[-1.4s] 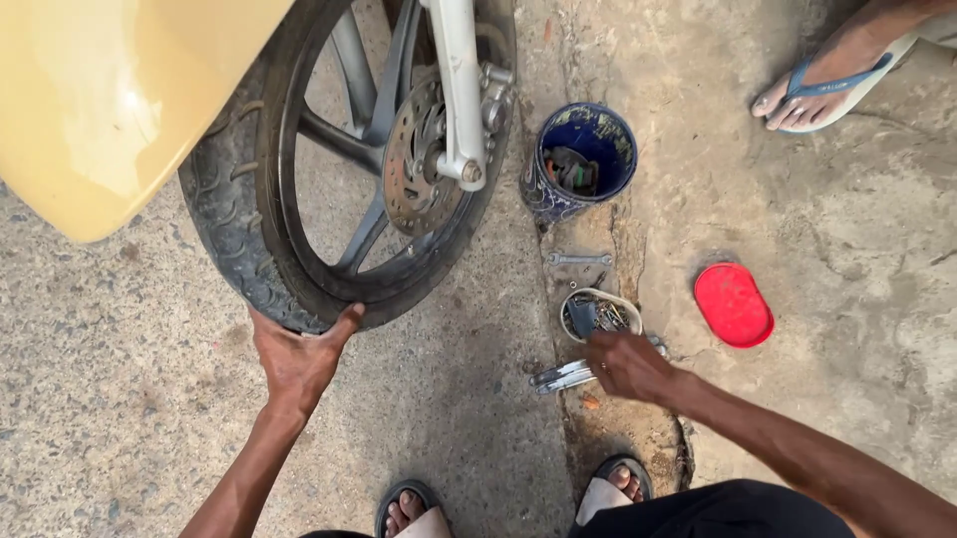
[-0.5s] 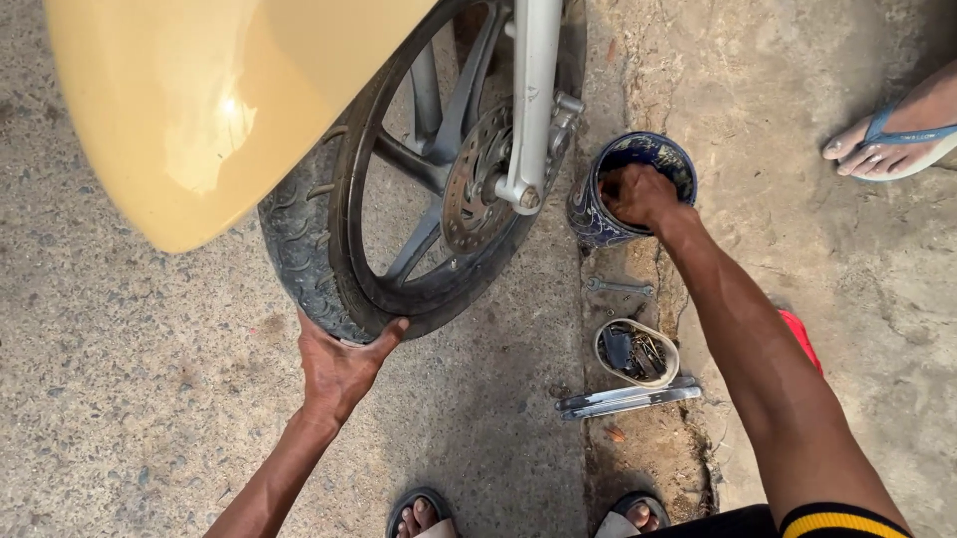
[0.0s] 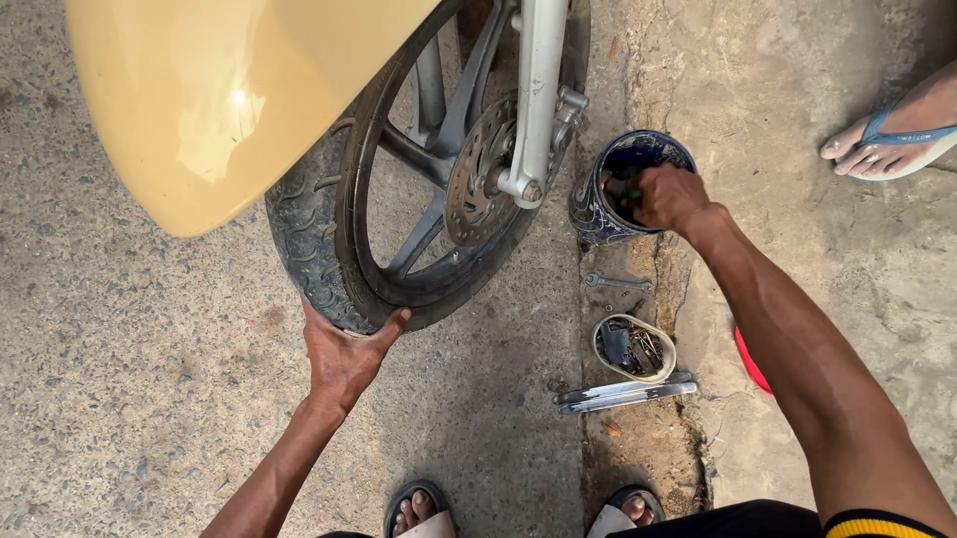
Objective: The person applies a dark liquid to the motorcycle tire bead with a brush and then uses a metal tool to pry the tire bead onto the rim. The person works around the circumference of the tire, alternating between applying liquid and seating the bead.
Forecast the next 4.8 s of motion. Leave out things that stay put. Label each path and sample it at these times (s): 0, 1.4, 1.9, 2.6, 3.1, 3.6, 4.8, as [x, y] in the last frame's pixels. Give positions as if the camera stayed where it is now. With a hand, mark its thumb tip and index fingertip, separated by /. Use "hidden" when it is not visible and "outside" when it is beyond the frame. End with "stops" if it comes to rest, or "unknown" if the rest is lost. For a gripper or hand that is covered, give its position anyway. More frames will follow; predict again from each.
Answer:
green-handled brush: [631, 194] [474, 320] [466, 322] [647, 171] [559, 268] [446, 323] [479, 302]
left hand: [409, 319]/[347, 272] [389, 308]/[329, 255] [390, 309]/[337, 253] [381, 314]/[328, 260] [372, 313]/[337, 264] [345, 294]/[306, 239] [363, 278]/[301, 229]
right hand: [638, 197]/[643, 195] [474, 327]/[473, 314] [482, 325]/[478, 314] [636, 176]/[643, 167] [572, 265]/[566, 264] [466, 321]/[461, 312] [486, 315]/[480, 304]

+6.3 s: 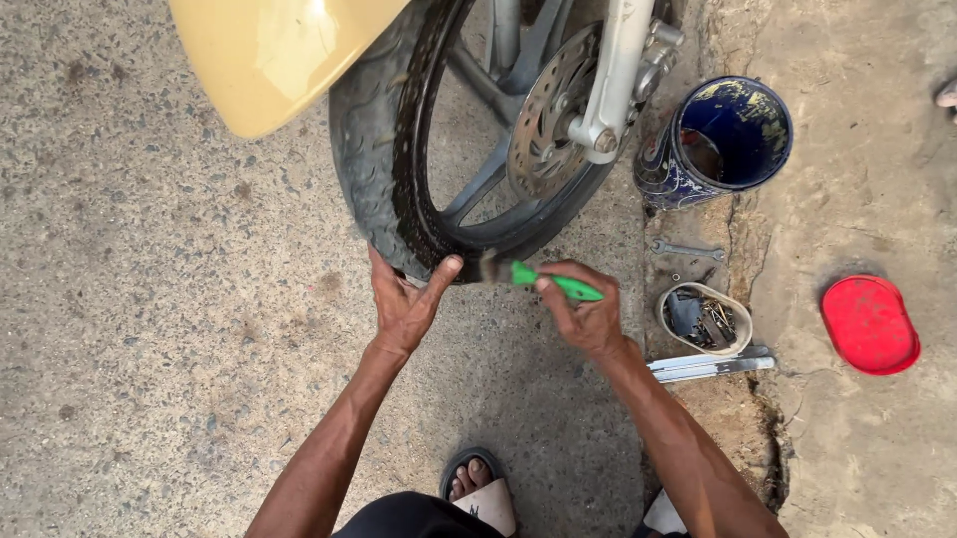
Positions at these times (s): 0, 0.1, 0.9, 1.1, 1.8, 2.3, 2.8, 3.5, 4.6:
motorcycle front wheel with black tire: [493, 108] [497, 106] [494, 109] [497, 106] [498, 109] [470, 123] [466, 153] [485, 140] [498, 135]
green-handled brush: [538, 278] [569, 263] [591, 246] [567, 263] [612, 217] [780, 162] [759, 165] stops
metal tire lever: [709, 369] [709, 369] [709, 369] [709, 369] [709, 369] [709, 369] [708, 372] hidden [526, 357]
left hand: [460, 265]/[389, 212] [449, 257]/[381, 206] [460, 259]/[384, 206] [453, 255]/[378, 205] [452, 241]/[362, 197] [439, 223]/[358, 180] [447, 230]/[334, 190] [459, 232]/[371, 185] [489, 262]/[436, 218]
right hand: [548, 275]/[542, 269] [565, 262]/[560, 254] [585, 248]/[580, 245] [573, 259]/[568, 257] [614, 202]/[610, 207] [785, 159]/[826, 139] [701, 387]/[696, 365] [711, 445]/[685, 430] [541, 335]/[511, 341]

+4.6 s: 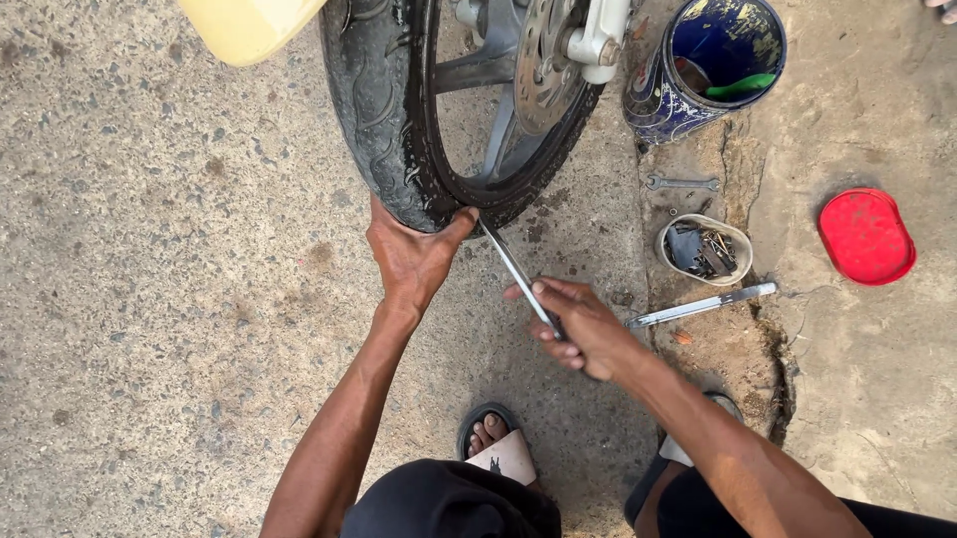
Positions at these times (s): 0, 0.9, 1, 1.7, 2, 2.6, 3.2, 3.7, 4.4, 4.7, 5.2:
motorcycle front wheel with black tire: [471, 75] [471, 93] [469, 94] [460, 117] [459, 117] [459, 124] [459, 127] [451, 128] stops
metal tire lever: [531, 294] [453, 296] [459, 300] [486, 290] [451, 300] [499, 282] [496, 288] [518, 303] [495, 287] stops
left hand: [474, 214]/[413, 172] [464, 207]/[423, 174] [461, 205]/[419, 171] [463, 207]/[418, 176] [459, 210]/[422, 180] [462, 206]/[412, 171] [460, 203]/[410, 168] [448, 197]/[364, 149] [466, 222]/[423, 188] stops
right hand: [533, 284]/[503, 296] [472, 278]/[446, 280] [476, 282]/[448, 282] [513, 271]/[475, 295] [473, 285]/[448, 291] [515, 265]/[488, 300] [520, 259]/[496, 301] [532, 293]/[516, 326] [490, 303]/[493, 275] [502, 292]/[500, 269] [505, 284]/[496, 270]

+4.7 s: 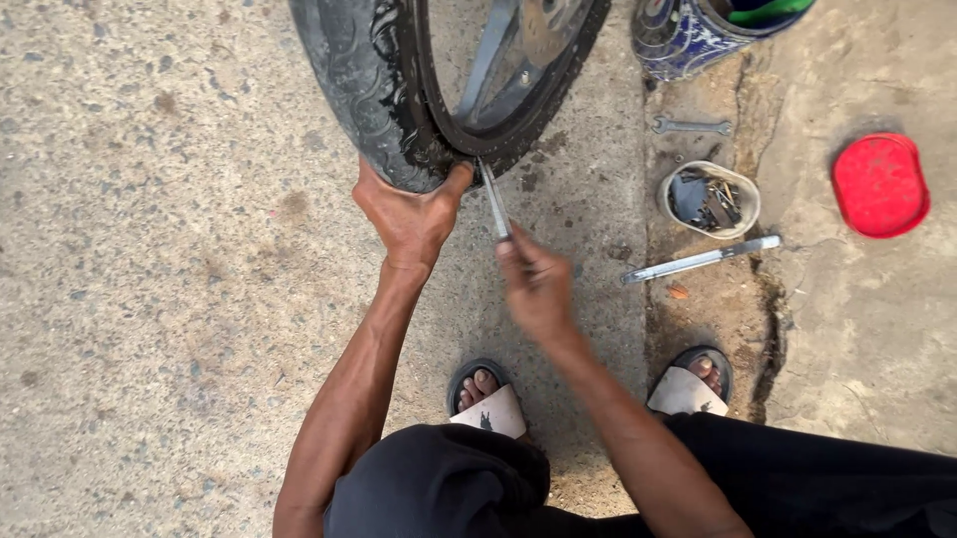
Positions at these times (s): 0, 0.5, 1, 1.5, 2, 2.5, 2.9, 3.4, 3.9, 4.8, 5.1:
motorcycle front wheel with black tire: [446, 57] [443, 56] [447, 56] [446, 52] [451, 58] [453, 61] [444, 44] [445, 53] [449, 51] [440, 19] [442, 15]
metal tire lever: [502, 232] [501, 232] [488, 231] [503, 226] [494, 233] [486, 243] [525, 258] [488, 235] [482, 223] [512, 216] [483, 221]
left hand: [463, 165]/[418, 125] [460, 160]/[417, 126] [458, 156]/[419, 123] [457, 156]/[417, 121] [457, 155]/[408, 120] [440, 149]/[372, 92] [473, 167]/[408, 118] [459, 165]/[425, 130] [451, 156]/[413, 124] [448, 157]/[424, 131] [437, 148]/[392, 107]
right hand: [498, 242]/[496, 217] [502, 234]/[492, 218] [478, 232]/[469, 208] [495, 225]/[485, 210] [479, 234]/[472, 212] [480, 248]/[475, 221] [518, 238]/[502, 224] [475, 227]/[469, 205] [477, 211]/[463, 200] [507, 220]/[496, 218] [470, 217]/[463, 200]

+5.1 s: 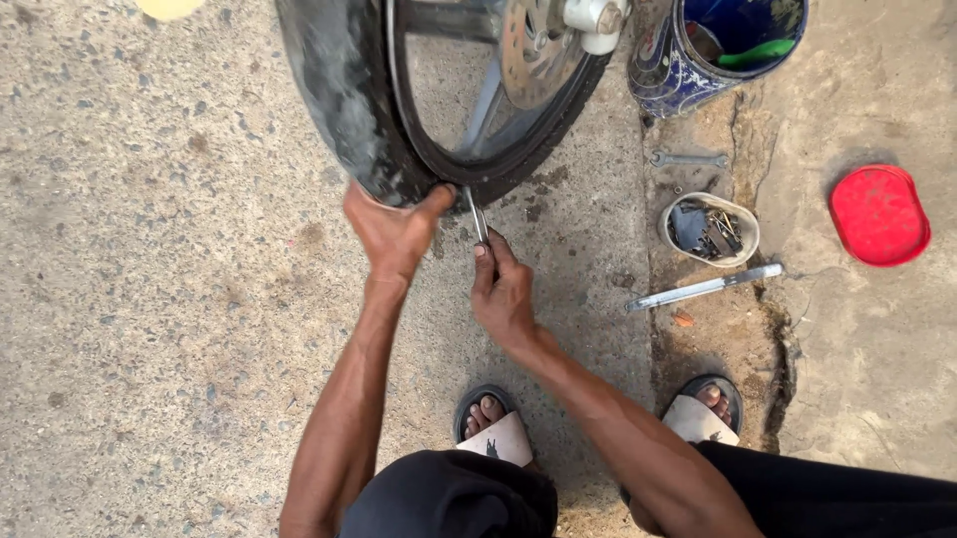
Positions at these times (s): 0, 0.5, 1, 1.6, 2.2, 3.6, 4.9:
metal tire lever: [487, 251] [530, 247] [474, 248] [536, 241] [512, 267] [528, 241] [564, 289]
left hand: [443, 184]/[403, 147] [464, 195]/[428, 169] [431, 183]/[404, 156] [469, 198]/[443, 172] [424, 187]/[359, 131] [462, 197]/[439, 172] [490, 221]/[412, 150]
right hand: [475, 248]/[469, 232] [522, 245]/[516, 237] [466, 242]/[458, 232] [534, 241]/[529, 240] [513, 262]/[505, 266] [520, 239]/[511, 241] [771, 281]/[796, 357]

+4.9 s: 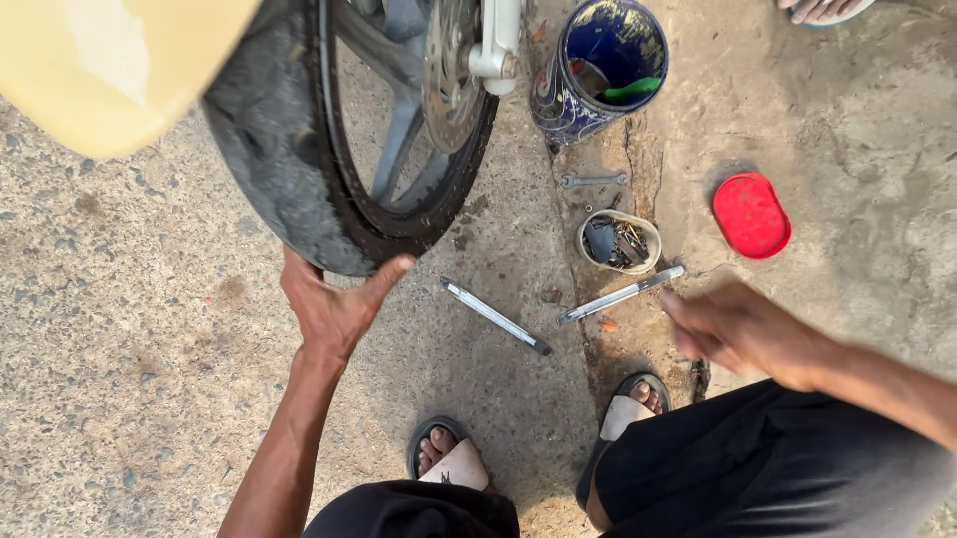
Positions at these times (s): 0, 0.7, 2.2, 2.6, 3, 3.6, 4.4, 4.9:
motorcycle front wheel with black tire: [356, 112] [497, 203] [490, 56] [485, 57] [476, 51] [478, 19] [469, 33] [454, 30]
green-handled brush: [628, 91] [628, 91] [771, 81] [701, 103] [681, 108] [721, 197] [840, 89] [710, 108]
blue paint-stained bucket: [600, 69] [600, 69] [747, 95] [729, 116] stops
left hand: [414, 265]/[328, 203] [496, 286]/[462, 212] [593, 216]/[560, 160] [585, 224]/[550, 164] [583, 223]/[546, 177] [613, 190]/[573, 149] [551, 200]/[529, 157] [550, 211]/[526, 143]
right hand: [668, 292]/[698, 355] [764, 321]/[795, 371] [787, 108]/[778, 97] [732, 132]/[758, 131] [682, 136]/[688, 126] [697, 222]/[707, 195] [801, 99]/[796, 106] [700, 136]/[694, 119]

